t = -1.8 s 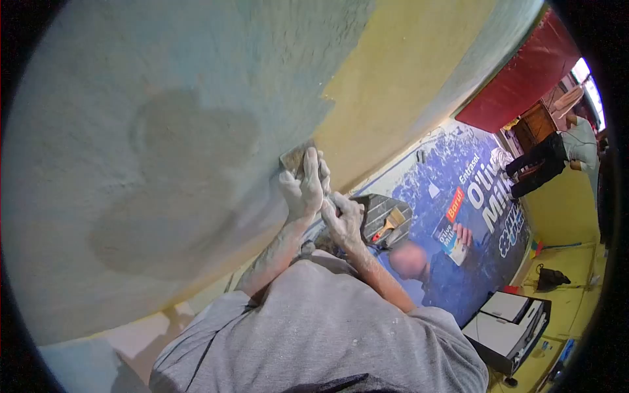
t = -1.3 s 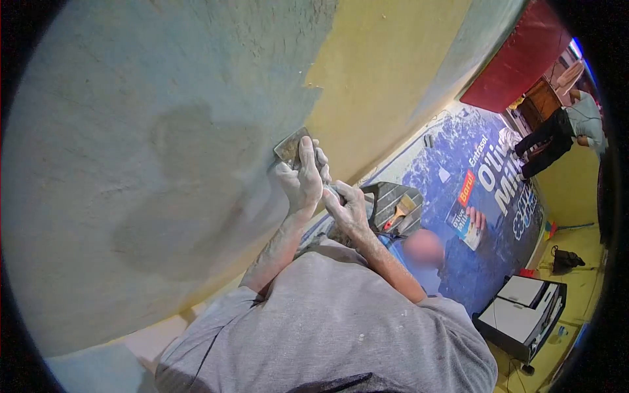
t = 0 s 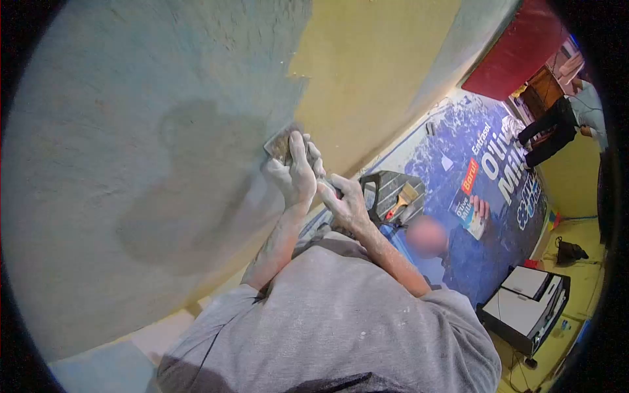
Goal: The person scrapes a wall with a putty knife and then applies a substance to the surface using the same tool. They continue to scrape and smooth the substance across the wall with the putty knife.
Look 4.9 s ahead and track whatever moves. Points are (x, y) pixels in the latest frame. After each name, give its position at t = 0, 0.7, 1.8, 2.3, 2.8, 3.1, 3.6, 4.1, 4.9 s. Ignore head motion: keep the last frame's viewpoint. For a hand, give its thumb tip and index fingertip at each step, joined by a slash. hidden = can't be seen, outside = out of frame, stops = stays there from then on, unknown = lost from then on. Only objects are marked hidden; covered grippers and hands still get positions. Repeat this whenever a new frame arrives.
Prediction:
metal putty knife: (283, 147) (284, 135) (292, 133) (292, 136) (291, 142) (289, 134) (289, 131) (295, 130) (302, 134)
left hand: (296, 133)/(309, 142) (298, 121)/(309, 132) (306, 121)/(316, 130) (307, 122)/(316, 130) (304, 122)/(315, 133) (305, 119)/(315, 129) (307, 109)/(318, 121) (310, 111)/(321, 124) (319, 121)/(328, 132)
right hand: (317, 187)/(334, 196) (317, 178)/(333, 190) (321, 176)/(332, 188) (323, 178)/(336, 187) (324, 183)/(339, 193) (323, 177)/(341, 187) (327, 177)/(346, 189) (327, 176)/(342, 191) (331, 174)/(344, 183)

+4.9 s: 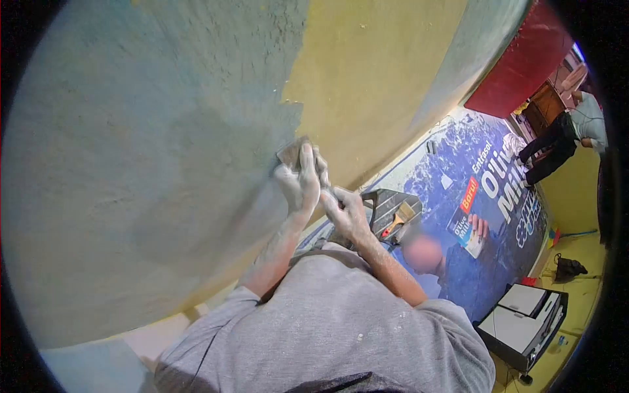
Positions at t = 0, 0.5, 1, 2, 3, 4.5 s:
metal putty knife: (294, 157) (286, 179) (287, 162) (295, 168) (289, 155) (295, 181)
left hand: (309, 147)/(318, 156) (295, 164)/(305, 161) (298, 151)/(307, 151) (305, 152)/(314, 154) (301, 137)/(312, 142) (306, 170)/(315, 170)
right hand: (321, 196)/(333, 204) (318, 206)/(328, 216) (317, 194)/(328, 210) (322, 197)/(334, 209) (322, 187)/(336, 201) (319, 214)/(334, 223)

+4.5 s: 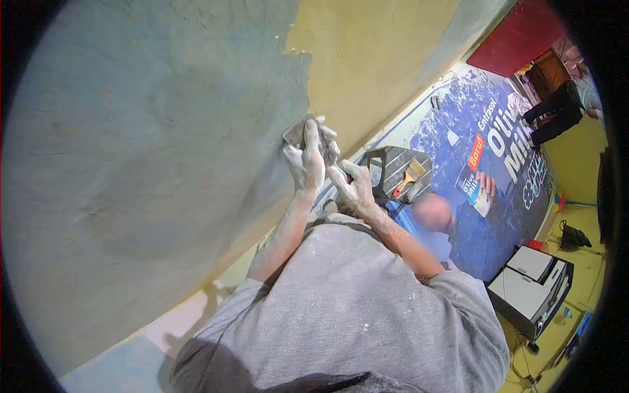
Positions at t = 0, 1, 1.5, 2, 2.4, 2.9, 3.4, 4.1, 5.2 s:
metal putty knife: (299, 137) (302, 126) (302, 126) (305, 130) (300, 130) (299, 124) (303, 125) (281, 86) (278, 82)
left hand: (311, 122)/(321, 122) (312, 110)/(322, 112) (312, 112)/(323, 115) (315, 118)/(325, 120) (308, 118)/(318, 120) (308, 108)/(318, 113) (312, 114)/(322, 119) (299, 70)/(311, 64) (299, 53)/(312, 57)
right hand: (328, 171)/(344, 180) (329, 157)/(346, 167) (330, 160)/(347, 172) (333, 163)/(348, 175) (321, 157)/(334, 164) (323, 156)/(337, 168) (325, 159)/(341, 171) (332, 152)/(341, 112) (342, 142)/(336, 127)

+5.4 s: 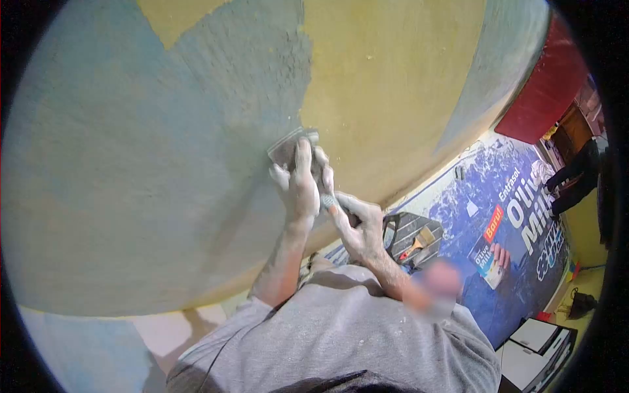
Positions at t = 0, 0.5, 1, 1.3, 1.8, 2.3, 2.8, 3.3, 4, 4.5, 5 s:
metal putty knife: (289, 153) (290, 139) (299, 156) (301, 154) (301, 156) (298, 132) (315, 174) (309, 148) (306, 160) (304, 139) (303, 130)
left hand: (304, 141)/(316, 143) (307, 126)/(318, 128) (312, 134)/(324, 136) (314, 140)/(323, 142) (313, 135)/(325, 137) (310, 118)/(326, 124) (324, 158)/(334, 160) (322, 137)/(335, 143) (318, 141)/(330, 147) (318, 122)/(331, 129) (319, 112)/(335, 127)
right hand: (333, 208)/(331, 195) (336, 197)/(335, 185) (341, 204)/(340, 191) (344, 202)/(342, 189) (344, 201)/(345, 188) (348, 193)/(347, 180) (350, 215)/(349, 207) (358, 208)/(354, 182) (354, 209)/(350, 180) (356, 197)/(355, 166) (359, 188)/(355, 155)

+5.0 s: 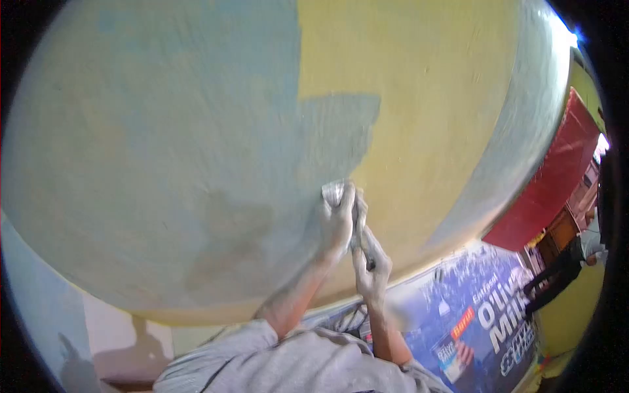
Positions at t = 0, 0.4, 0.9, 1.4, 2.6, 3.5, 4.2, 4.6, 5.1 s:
metal putty knife: (336, 195) (336, 242) (331, 213) (334, 202) (339, 176) (329, 226) (327, 230) (324, 254) (317, 255)
left hand: (354, 185)/(360, 199) (347, 230)/(353, 234) (346, 205)/(353, 213) (352, 192)/(357, 200) (355, 172)/(361, 180) (341, 218)/(348, 226) (339, 221)/(346, 229) (334, 246)/(339, 251) (328, 250)/(334, 252)
right hand: (361, 249)/(365, 224) (353, 288)/(361, 264) (347, 266)/(350, 248) (353, 254)/(357, 234) (360, 239)/(365, 216) (345, 274)/(350, 255) (344, 272)/(348, 254) (342, 287)/(346, 271) (333, 288)/(336, 289)

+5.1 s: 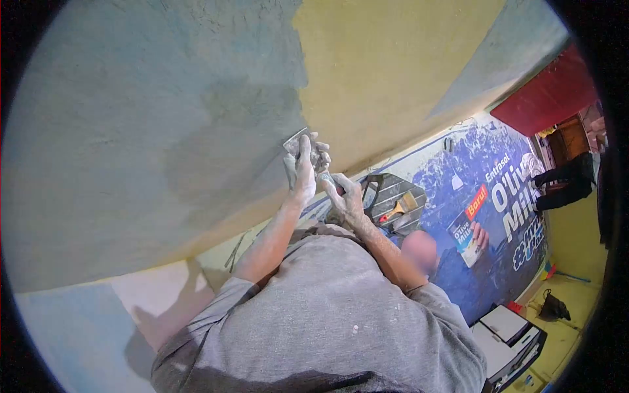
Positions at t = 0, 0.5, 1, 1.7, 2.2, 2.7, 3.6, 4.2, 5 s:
metal putty knife: (296, 146) (297, 141) (297, 136) (296, 133) (293, 129) (296, 130) (291, 117) (296, 108) (295, 126)
left hand: (306, 138)/(315, 138) (308, 130)/(315, 135) (307, 124)/(315, 130) (306, 121)/(316, 125) (306, 115)/(314, 124) (308, 114)/(316, 120) (302, 110)/(312, 116) (308, 101)/(316, 110) (307, 119)/(317, 125)
right hand: (325, 184)/(330, 182) (315, 176)/(329, 187) (316, 171)/(328, 183) (319, 167)/(334, 177) (317, 166)/(332, 177) (316, 169)/(327, 181) (312, 168)/(321, 142) (317, 166)/(327, 139) (313, 180)/(328, 153)

